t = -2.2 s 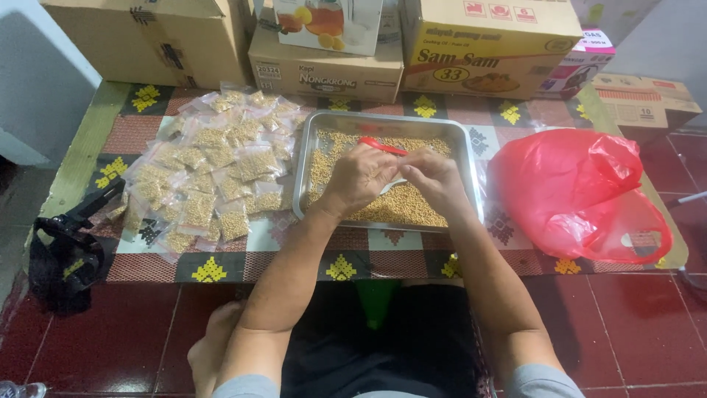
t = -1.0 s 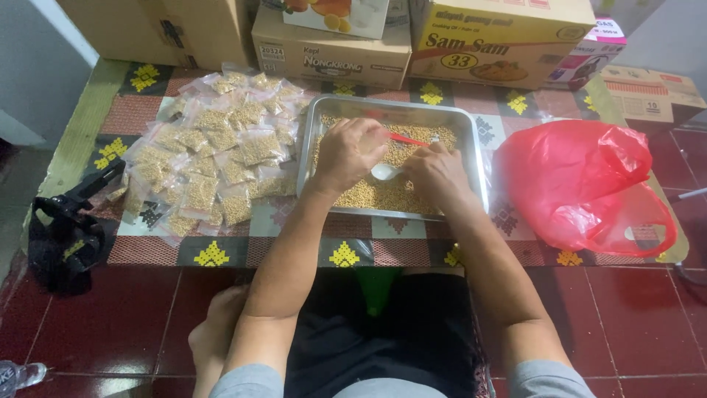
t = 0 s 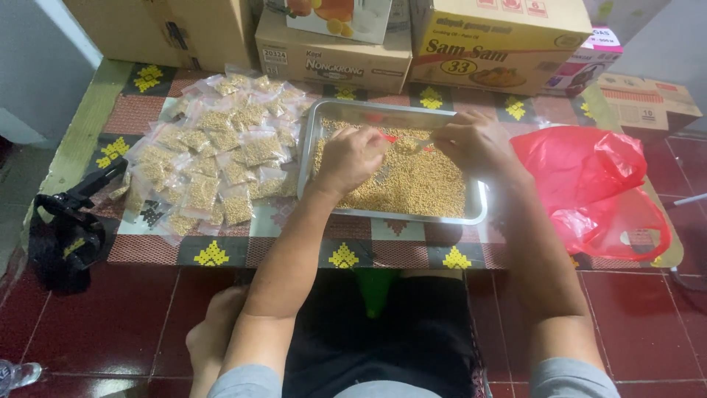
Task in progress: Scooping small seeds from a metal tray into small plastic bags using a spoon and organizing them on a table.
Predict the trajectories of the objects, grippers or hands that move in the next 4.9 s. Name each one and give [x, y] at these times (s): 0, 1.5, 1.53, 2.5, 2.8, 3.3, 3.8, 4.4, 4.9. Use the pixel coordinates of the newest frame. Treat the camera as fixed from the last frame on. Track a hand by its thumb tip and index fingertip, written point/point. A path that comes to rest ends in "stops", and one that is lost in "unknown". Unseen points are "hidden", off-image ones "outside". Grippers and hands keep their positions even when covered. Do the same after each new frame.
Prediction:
white plastic spoon: [418, 145] [412, 147] [412, 150] [408, 135] [409, 129] [394, 171] stops
left hand: [381, 153]/[381, 144] [377, 157]/[377, 143] [377, 156]/[377, 142] [379, 150]/[376, 142] [377, 149]/[373, 135] [367, 126]/[379, 113] [375, 127]/[391, 123] [387, 147]/[387, 147] [392, 150]/[390, 149]
right hand: [437, 144]/[436, 139] [431, 136]/[435, 143] [429, 141]/[431, 147] [425, 140]/[425, 134] [428, 133]/[425, 133] [398, 145]/[395, 139] [391, 138]/[387, 136] [390, 149]/[388, 147] [391, 150]/[387, 148]

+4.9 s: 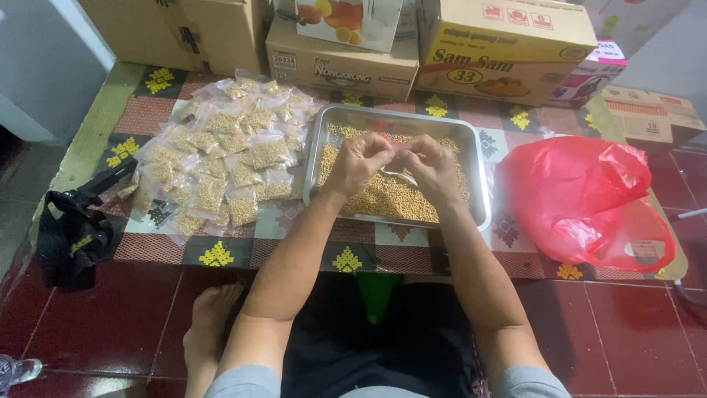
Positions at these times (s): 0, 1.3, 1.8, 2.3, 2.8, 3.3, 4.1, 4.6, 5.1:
small clear zip bag: [395, 158] [321, 117] [291, 113] hidden hidden hidden hidden hidden hidden
small clear zip bag: hidden hidden hidden hidden [485, 151] [410, 143] [408, 157] stops
left hand: [397, 154]/[396, 154] [326, 123]/[338, 120] [296, 123]/[296, 114] [319, 122]/[322, 117] [398, 128]/[402, 126] [395, 140]/[396, 143] [417, 148]/[411, 151] [415, 143]/[410, 148] [410, 138]/[410, 156]
right hand: [396, 155]/[393, 152] [447, 147]/[443, 141] [584, 212]/[585, 200] [584, 213]/[582, 213] [498, 153]/[482, 147] [425, 140]/[420, 143] [417, 158]/[411, 161] [417, 155]/[414, 156] [418, 153]/[410, 150]

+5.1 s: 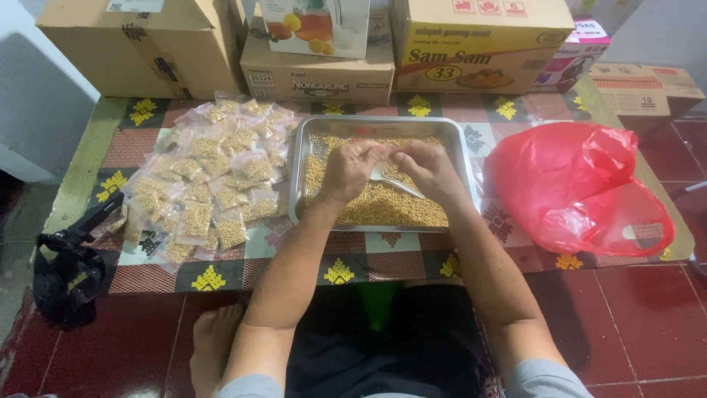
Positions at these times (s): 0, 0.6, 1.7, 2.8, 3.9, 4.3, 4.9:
white plastic spoon: [392, 181] [392, 181] [392, 181] [418, 187] [406, 158] [382, 158] [388, 179]
left hand: [385, 144]/[387, 161] [383, 146]/[389, 162] [387, 168]/[394, 150] [381, 161]/[374, 140] [382, 171]/[383, 159] [384, 170]/[382, 160] [386, 162]/[392, 138]
right hand: [395, 157]/[388, 155] [392, 172]/[386, 167] [396, 164]/[388, 168] [441, 178]/[433, 181] [428, 155]/[426, 160] [409, 147]/[409, 158] [388, 163]/[388, 159]

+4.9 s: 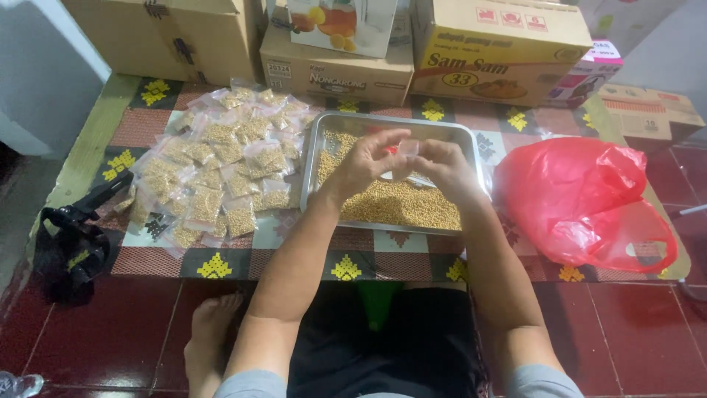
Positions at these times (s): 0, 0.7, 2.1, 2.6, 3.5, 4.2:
white plastic spoon: [409, 177] [409, 177] [409, 177] [409, 177] [409, 177] [400, 164]
small clear zip bag: [405, 158] [408, 167] [406, 166] [408, 160] [303, 116] hidden
left hand: [405, 159]/[412, 136] [408, 160]/[409, 161] [411, 161]/[412, 165] [402, 149]/[403, 154] [317, 125]/[320, 117] [356, 143]/[354, 139]
right hand: [405, 160]/[405, 157] [412, 156]/[410, 154] [411, 162]/[410, 159] [422, 155]/[419, 154] [452, 137]/[448, 133] [420, 170]/[419, 172]

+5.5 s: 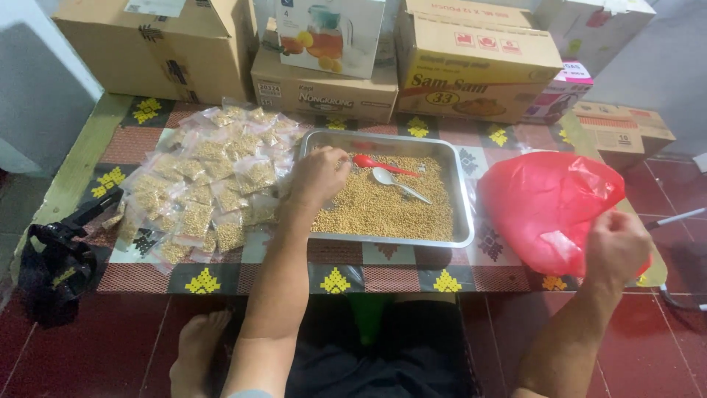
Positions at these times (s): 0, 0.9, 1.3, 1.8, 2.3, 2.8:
left hand: [343, 163]/[347, 159] [389, 174]/[383, 172] [384, 170]/[381, 182] [390, 178]/[390, 184] [387, 170]/[386, 184] [401, 185]/[395, 176]
right hand: [608, 219]/[606, 217] [387, 185]/[382, 183] [403, 180]/[397, 174] [398, 181]/[396, 185] [401, 182]/[396, 182] [398, 185]/[390, 185]

